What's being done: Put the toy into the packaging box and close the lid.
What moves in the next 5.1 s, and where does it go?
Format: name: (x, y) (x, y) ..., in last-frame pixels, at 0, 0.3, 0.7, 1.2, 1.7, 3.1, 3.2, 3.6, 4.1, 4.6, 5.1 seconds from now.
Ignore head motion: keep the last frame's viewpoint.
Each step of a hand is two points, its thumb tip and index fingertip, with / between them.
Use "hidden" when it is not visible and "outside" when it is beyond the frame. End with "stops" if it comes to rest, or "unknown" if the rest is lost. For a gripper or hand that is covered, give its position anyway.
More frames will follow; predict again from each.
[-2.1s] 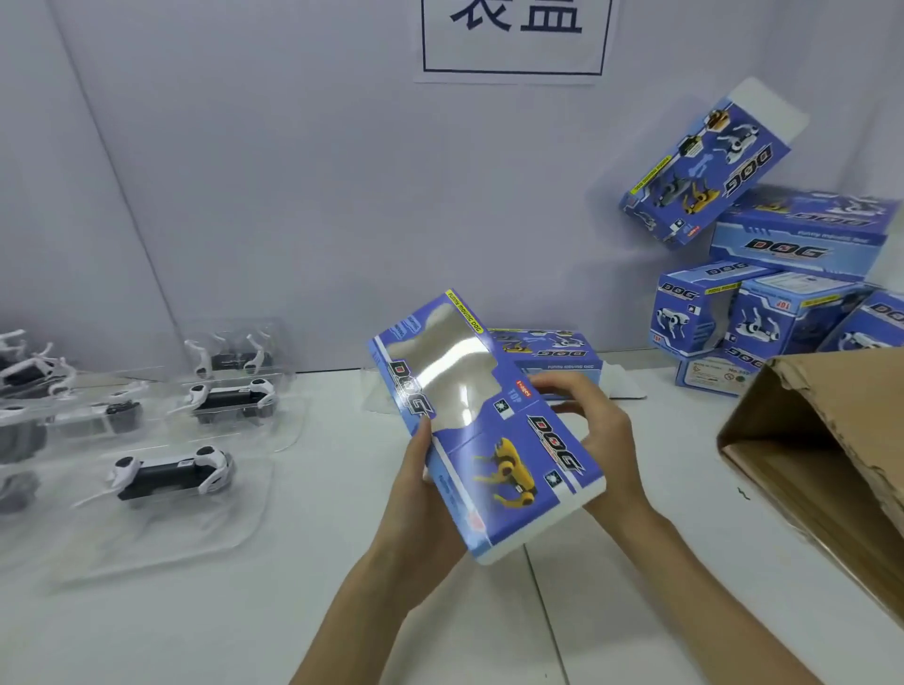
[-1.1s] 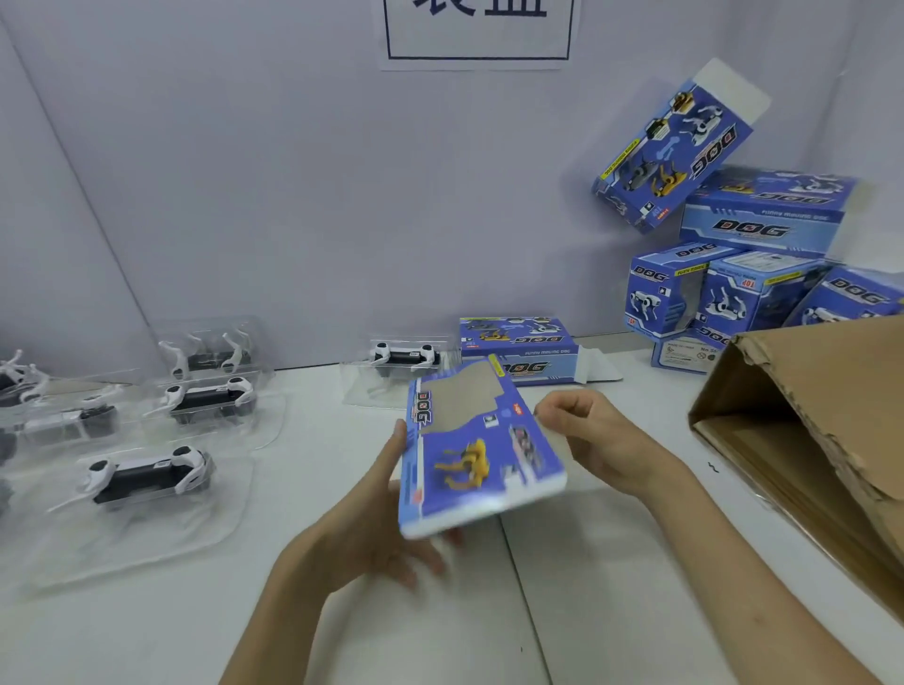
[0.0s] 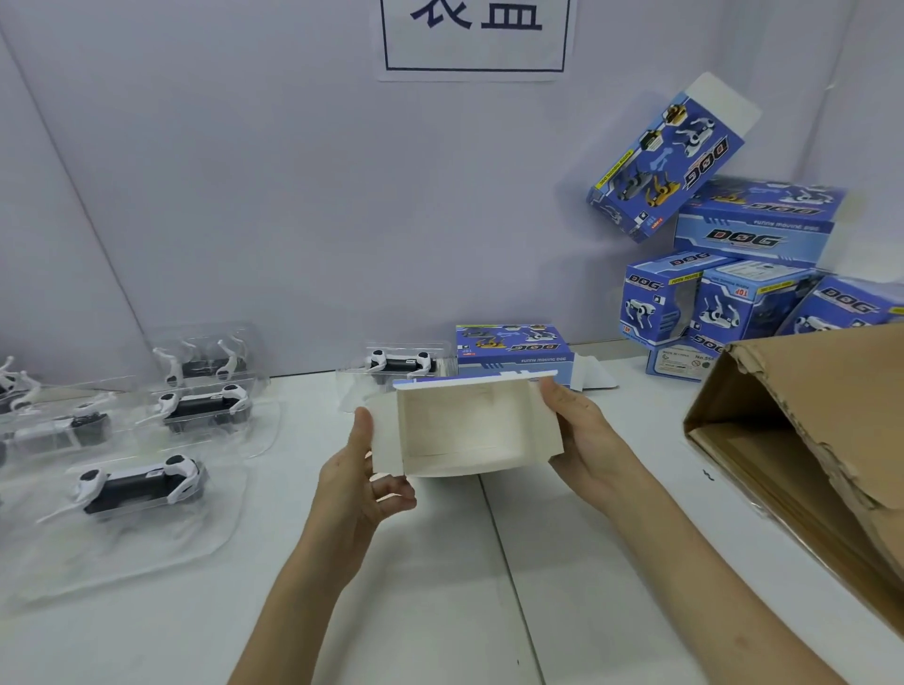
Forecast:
blue DOG toy box: (470, 421) (484, 425) (463, 426) (323, 360) (292, 362) (432, 417) (433, 424) (499, 428) (504, 385) (478, 454) (477, 459)
robot dog toy in clear tray: (400, 364) (400, 364) (400, 364) (414, 371) (394, 439) (462, 439) (472, 448) (543, 466) (537, 394) (462, 384) (440, 388)
left hand: (369, 407)/(401, 428) (378, 414)/(454, 464) (413, 423)/(459, 456) (284, 402)/(361, 394) (255, 402)/(334, 399) (411, 418)/(440, 438) (402, 422)/(444, 449) (419, 418)/(476, 499) (404, 420)/(444, 446) (438, 442)/(406, 397) (462, 452)/(410, 399)
right hand: (537, 377)/(509, 381) (545, 375)/(526, 382) (565, 358)/(525, 372) (416, 392)/(419, 354) (403, 483)/(433, 437) (486, 448)/(528, 360) (530, 409)/(555, 342) (586, 373)/(556, 383) (568, 422)/(562, 389) (517, 430)/(512, 384) (462, 258)/(450, 260)

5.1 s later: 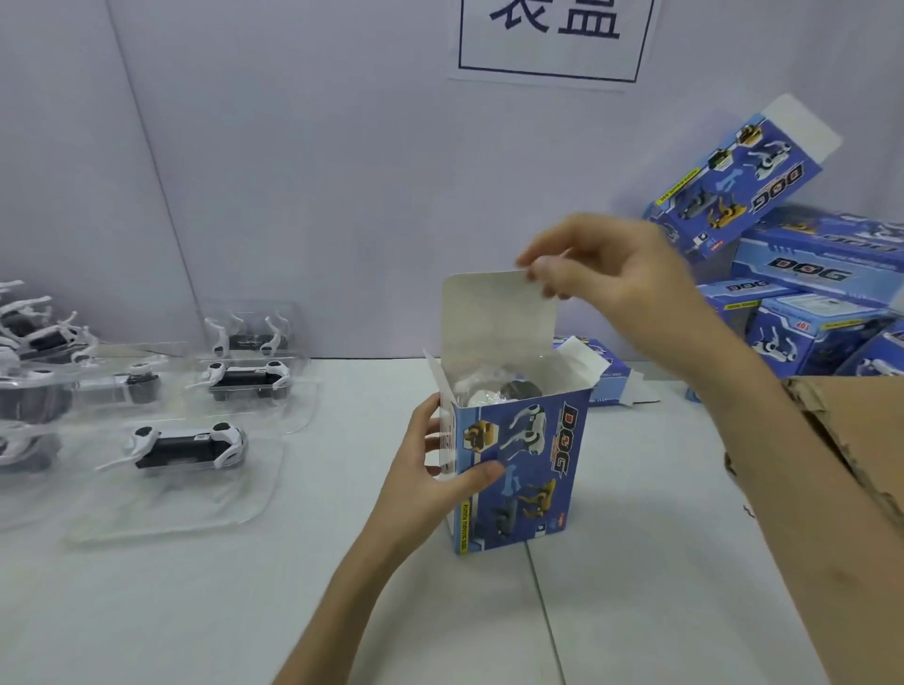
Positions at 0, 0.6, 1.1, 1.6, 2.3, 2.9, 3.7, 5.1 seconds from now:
blue DOG toy box: (517, 463) (523, 469) (530, 468) (523, 466) (525, 477) (527, 476) (529, 477) (518, 477)
robot dog toy in clear tray: (499, 388) (506, 389) (512, 390) (513, 386) (529, 401) hidden hidden hidden
left hand: (506, 454)/(454, 395) (516, 455)/(485, 379) (503, 404)/(494, 414) (501, 393)/(491, 411) (493, 403)/(499, 406) (491, 407)/(498, 391) (482, 420)/(498, 410) (460, 405)/(473, 396)
right hand: (534, 261)/(522, 262) (474, 376)/(479, 404) (552, 373)/(589, 348) (557, 363)/(556, 363) (589, 387)/(572, 360) (544, 398)/(520, 372) (539, 402)/(514, 381) (535, 424)/(503, 384)

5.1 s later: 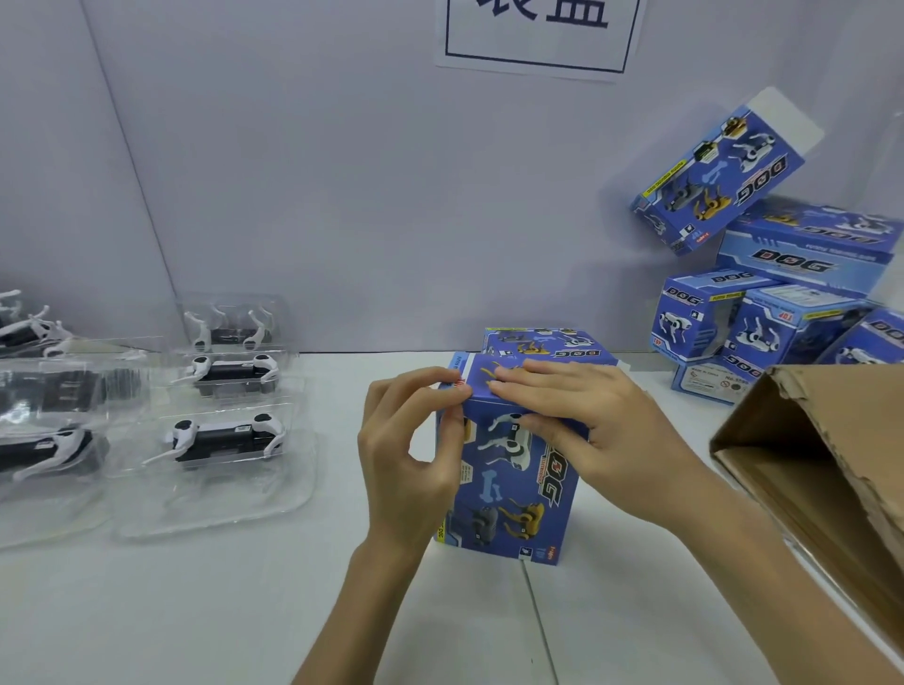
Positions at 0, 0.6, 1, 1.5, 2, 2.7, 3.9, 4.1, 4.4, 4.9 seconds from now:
blue DOG toy box: (508, 469) (513, 463) (513, 469) (512, 467) (511, 456) (519, 460) (526, 424) (520, 425) (509, 412) (521, 396)
robot dog toy in clear tray: hidden hidden hidden hidden hidden hidden (531, 390) (522, 392) (501, 374) (522, 373)
left hand: (450, 397)/(462, 388) (462, 401)/(461, 389) (455, 402)/(461, 394) (458, 398)/(462, 395) (468, 422)/(460, 387) (504, 490)/(466, 429) (528, 492)/(485, 395) (502, 480)/(477, 399) (488, 464)/(461, 395) (496, 467)/(461, 388)
right hand: (525, 415)/(492, 375) (543, 432)/(537, 382) (544, 434)/(537, 385) (545, 428)/(535, 388) (545, 415)/(531, 382) (571, 396)/(554, 391) (583, 411)/(539, 421) (573, 410)/(530, 424) (522, 454)/(539, 422) (578, 411)/(546, 413)

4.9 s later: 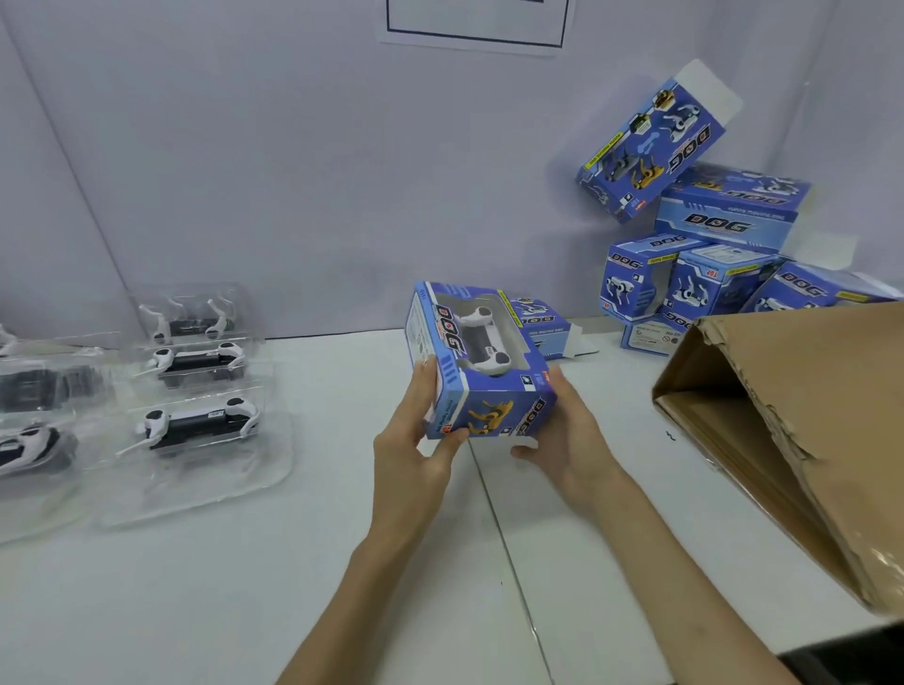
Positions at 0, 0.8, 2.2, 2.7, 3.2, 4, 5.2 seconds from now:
blue DOG toy box: (540, 325) (540, 325) (540, 325) (540, 325) (540, 325) (549, 310) (372, 355)
robot dog toy in clear tray: (198, 425) (213, 429) (468, 390) (491, 396) (521, 385) (521, 387) (521, 371)
left hand: (462, 426)/(425, 357) (304, 450)/(287, 408) (423, 404)/(396, 386) (425, 403)/(431, 403) (468, 316)/(436, 324) (505, 343)/(484, 351) (328, 432)/(324, 370)
right hand: (531, 370)/(504, 374) (613, 412)/(611, 398) (480, 426)/(510, 386) (498, 443)/(515, 390) (511, 432)/(518, 382) (506, 436)/(510, 386) (541, 387)/(513, 355)

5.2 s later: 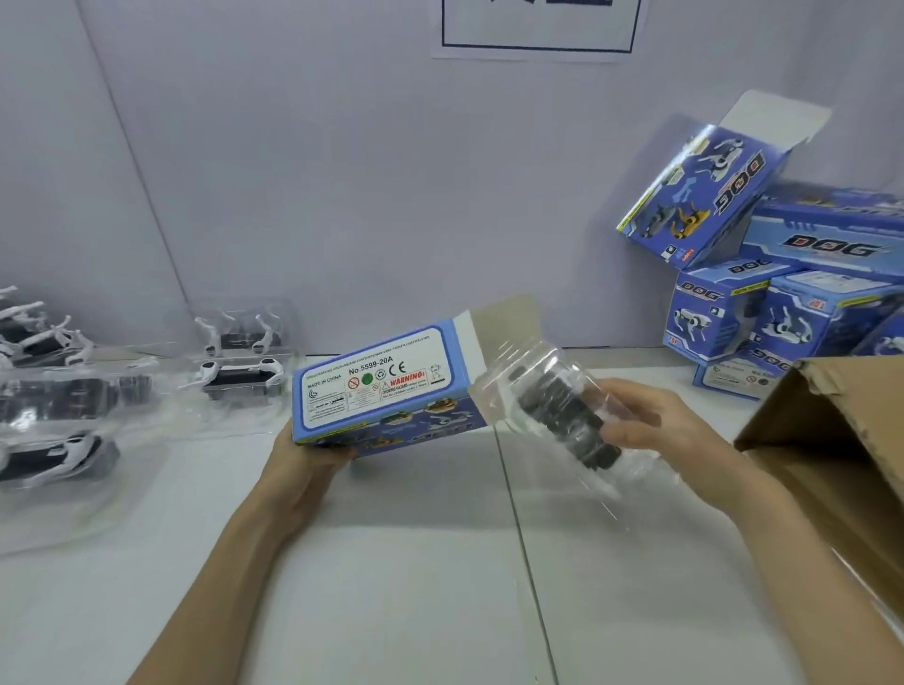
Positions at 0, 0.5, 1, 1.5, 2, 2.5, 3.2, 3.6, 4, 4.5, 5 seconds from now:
blue DOG toy box: (393, 388) (378, 403) (421, 429) (398, 413) (495, 404) (506, 443) (508, 449) (492, 457) (495, 458) (500, 453) (505, 451)
robot dog toy in clear tray: (568, 417) (575, 452) (584, 485) (550, 402) (579, 290) (518, 319) (491, 371) (495, 369) (500, 367) stops
left hand: (355, 461)/(356, 394) (343, 466)/(354, 406) (364, 460)/(373, 394) (345, 473)/(365, 428) (468, 482)/(474, 451) (449, 447)/(428, 391) (488, 477)/(446, 417) (467, 403)/(437, 326) (477, 388)/(476, 359) (475, 379)/(474, 386) (473, 379)/(471, 384)
right hand: (594, 435)/(561, 392) (608, 460)/(561, 427) (559, 467)/(524, 428) (703, 380)/(688, 355) (525, 453)/(531, 397) (532, 458)/(534, 395) (498, 290)/(473, 265) (459, 408)/(451, 347) (510, 347)/(479, 348) (548, 371)/(555, 344) (551, 344)/(564, 347)

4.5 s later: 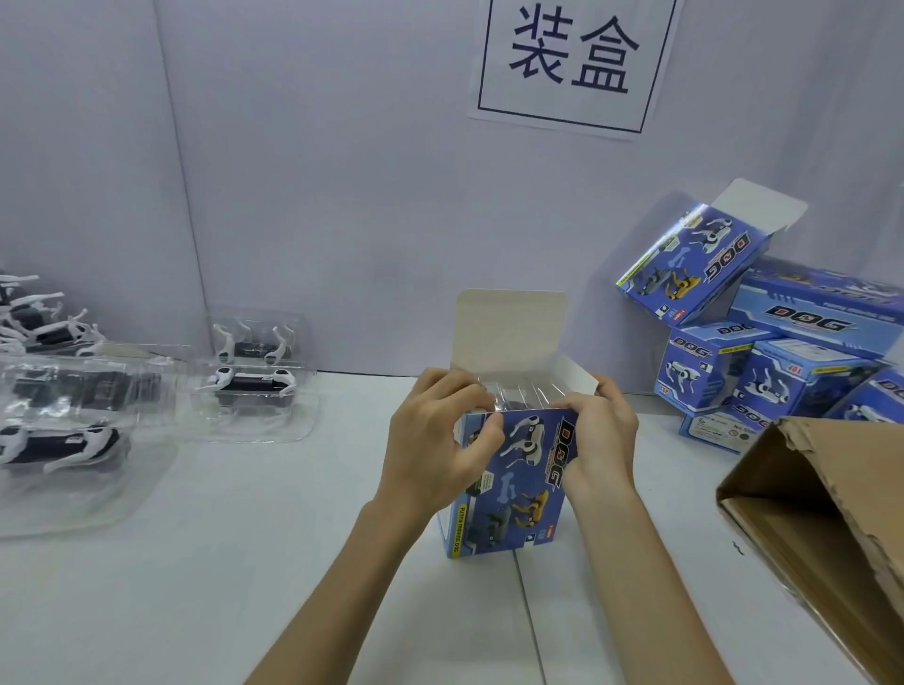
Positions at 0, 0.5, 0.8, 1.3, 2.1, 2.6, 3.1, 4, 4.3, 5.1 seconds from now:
left hand: (494, 406)/(489, 413) (491, 405)/(487, 411) (497, 410)/(490, 414) (491, 405)/(487, 411) (467, 426)/(489, 428) (468, 433)/(491, 417) (463, 444)/(483, 420) (515, 447)/(517, 419) (509, 446)/(514, 423) (523, 457)/(518, 433)
right hand: (556, 405)/(564, 382) (560, 381)/(572, 385) (560, 393)/(573, 379) (562, 369)/(562, 392) (557, 404)/(559, 402) (530, 417)/(503, 394) (516, 413)/(504, 399) (546, 414)/(551, 414) (549, 417)/(551, 417) (573, 427)/(543, 401)

